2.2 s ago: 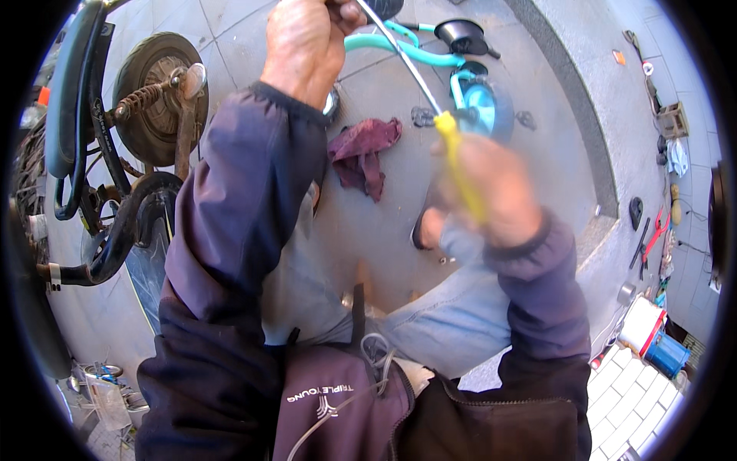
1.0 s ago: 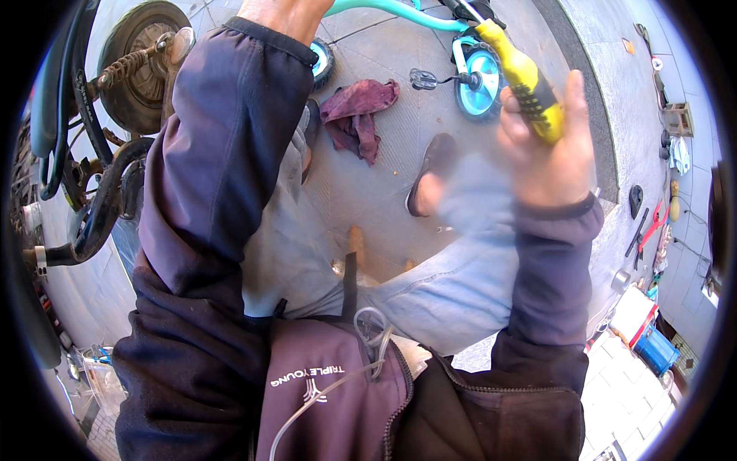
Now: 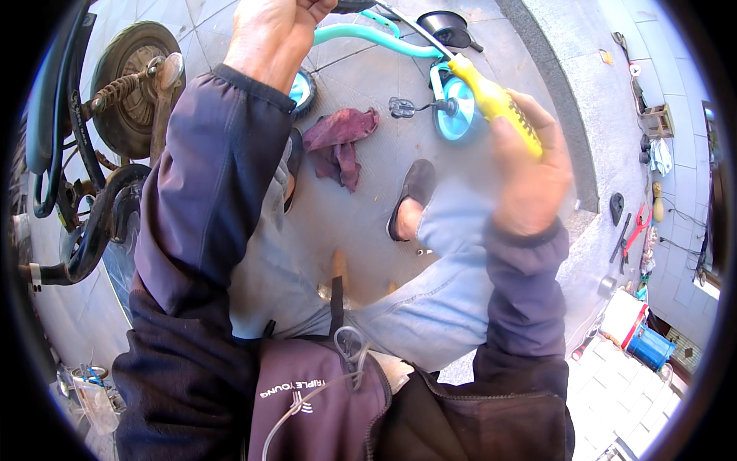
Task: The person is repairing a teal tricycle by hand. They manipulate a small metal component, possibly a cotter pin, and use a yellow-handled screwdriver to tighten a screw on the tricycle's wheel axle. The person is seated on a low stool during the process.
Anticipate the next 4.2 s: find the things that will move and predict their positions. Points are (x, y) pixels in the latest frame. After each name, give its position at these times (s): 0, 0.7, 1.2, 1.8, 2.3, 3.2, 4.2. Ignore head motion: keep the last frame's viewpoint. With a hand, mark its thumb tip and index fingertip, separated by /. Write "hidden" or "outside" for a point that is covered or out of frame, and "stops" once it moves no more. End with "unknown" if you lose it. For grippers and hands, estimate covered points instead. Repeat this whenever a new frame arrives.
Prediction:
yellow-handled screwdriver: (458, 65) (436, 68) (447, 70) (451, 80) (453, 77) (451, 79) (461, 80)
right hand: (504, 111)/(506, 99) (485, 115)/(484, 95) (500, 115)/(502, 98) (512, 114)/(490, 108) (541, 107)/(494, 108) (517, 109)/(495, 106) (514, 113)/(508, 105)

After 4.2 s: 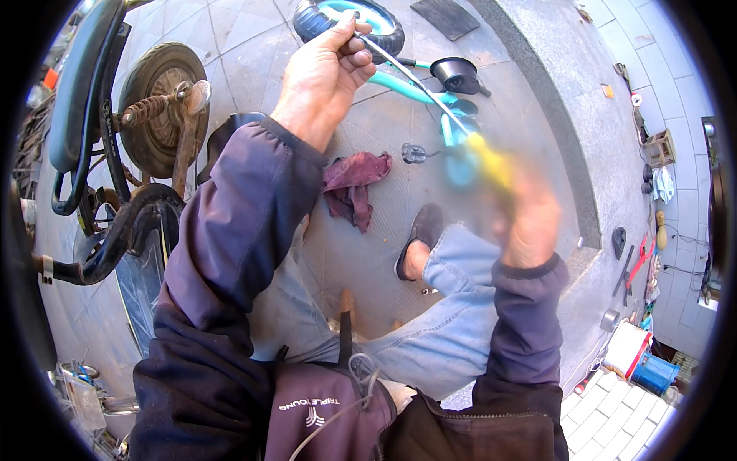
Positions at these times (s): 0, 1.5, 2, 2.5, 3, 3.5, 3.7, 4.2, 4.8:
yellow-handled screwdriver: (469, 136) (476, 131) (480, 130) (483, 125) (477, 131) (478, 128) (474, 132) (473, 129) (477, 126)
right hand: (514, 167)/(510, 157) (533, 166)/(520, 160) (528, 170)/(527, 158) (548, 165)/(523, 159) (529, 168)/(521, 159) (526, 167)/(521, 159) (526, 163)/(509, 160) (533, 168)/(513, 165) (535, 170)/(520, 157)

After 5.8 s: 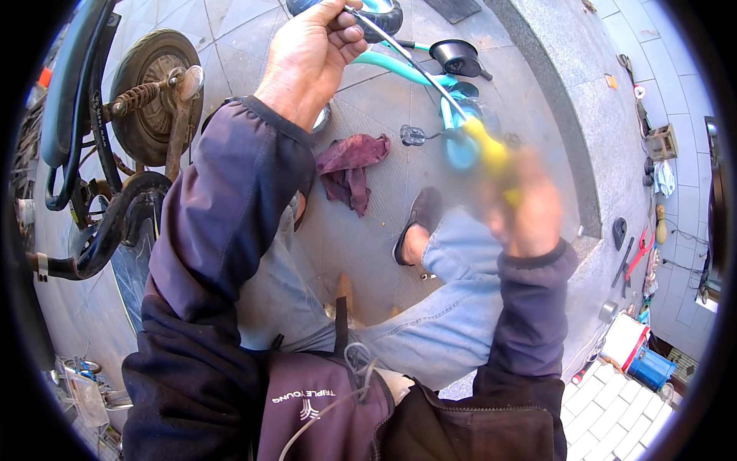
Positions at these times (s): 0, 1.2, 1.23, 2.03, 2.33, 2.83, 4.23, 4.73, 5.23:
yellow-handled screwdriver: (468, 122) (474, 118) (475, 118) (471, 113) (488, 107) (480, 114) (484, 111) (485, 108) (477, 114)
right hand: (521, 153)/(500, 152) (524, 153)/(511, 149) (521, 154)/(508, 150) (533, 151)/(501, 150) (535, 151)/(530, 133) (526, 151)/(513, 141) (553, 151)/(525, 146) (545, 150)/(527, 142) (531, 153)/(509, 151)

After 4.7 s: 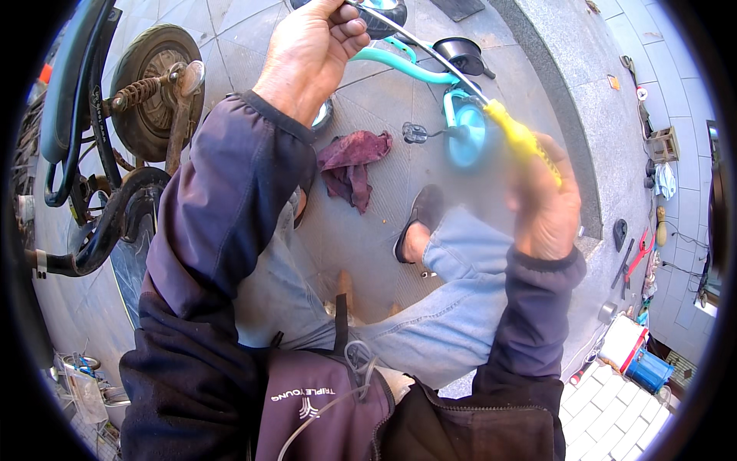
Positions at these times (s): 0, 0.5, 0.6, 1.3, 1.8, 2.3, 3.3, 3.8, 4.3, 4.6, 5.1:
yellow-handled screwdriver: (489, 106) (482, 112) (483, 113) (493, 106) (555, 127) hidden hidden hidden (443, 188) stops
left hand: outside/(347, 0) outside outside outside/(358, 1) outside/(350, 4) (451, 18)/(451, 37) (443, 91)/(449, 100) (439, 102)/(445, 110) (438, 109)/(442, 108) (443, 116)/(445, 117) (442, 111)/(442, 116)
right hand: (548, 149)/(530, 140) (534, 152)/(512, 149) (539, 154)/(519, 147) (541, 159)/(544, 138) (601, 163)/(595, 158) (501, 247)/(498, 251) (476, 116)/(469, 133) (452, 108)/(437, 110) (455, 114)/(444, 120) (456, 115)/(446, 123) (450, 116)/(444, 123)

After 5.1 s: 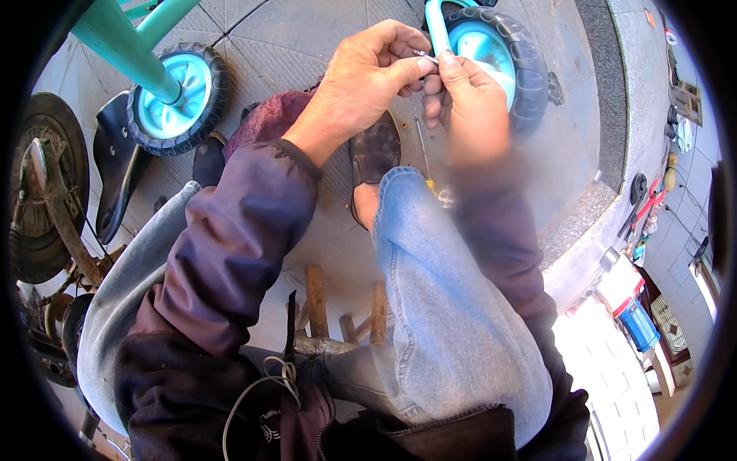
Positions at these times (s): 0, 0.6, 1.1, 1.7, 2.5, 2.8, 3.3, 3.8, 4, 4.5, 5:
small metal bolt: (428, 58) (429, 66) (428, 66) (415, 75) (422, 79) (415, 83) (418, 84) (419, 85) (428, 84) (426, 85) (396, 82)
left hand: (428, 53)/(427, 60) (424, 60)/(424, 59) (425, 57)/(418, 67) (413, 61)/(400, 90) (417, 65)/(409, 90) (411, 71)/(408, 99) (414, 78)/(409, 98) (413, 77)/(412, 99) (420, 71)/(417, 94) (419, 76)/(413, 95) (394, 72)/(394, 93)
right hand: (444, 58)/(431, 71) (443, 59)/(431, 72) (438, 65)/(424, 72) (429, 70)/(419, 75) (430, 76)/(422, 82) (428, 79)/(420, 83) (435, 78)/(425, 83) (436, 77)/(425, 86) (436, 79)/(425, 86) (437, 80)/(424, 89) (404, 86)/(402, 90)

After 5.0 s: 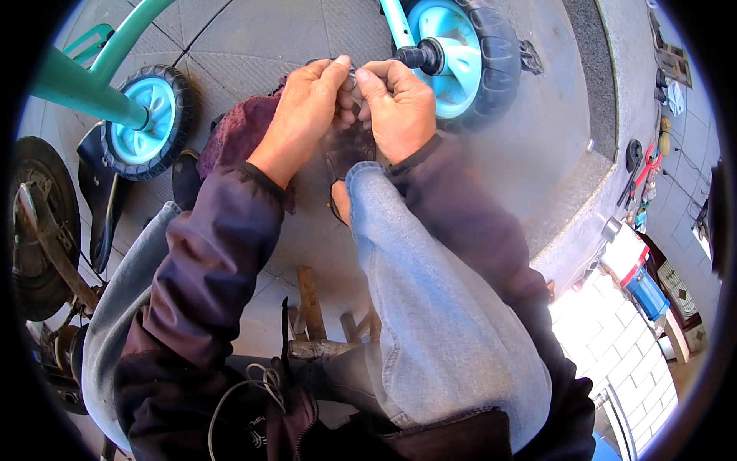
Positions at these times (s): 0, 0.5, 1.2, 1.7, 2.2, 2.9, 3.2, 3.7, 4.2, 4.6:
small metal bolt: (352, 73) (364, 74) (377, 73) (362, 80) (376, 75) (364, 80) (369, 87) (370, 84) (369, 81) (362, 83)
left hand: (348, 62)/(353, 84) (355, 66)/(359, 69) (364, 60)/(369, 71) (357, 66)/(356, 95) (366, 66)/(370, 76) (357, 62)/(348, 94) (362, 66)/(348, 98) (364, 64)/(347, 93) (360, 64)/(348, 96) (359, 64)/(351, 99)
right hand: (362, 76)/(360, 80) (374, 71)/(367, 76) (388, 67)/(382, 70) (375, 75)/(372, 75) (386, 71)/(383, 69) (379, 67)/(376, 78) (377, 74)/(375, 91) (379, 73)/(374, 97) (375, 74)/(375, 95) (372, 74)/(373, 87)

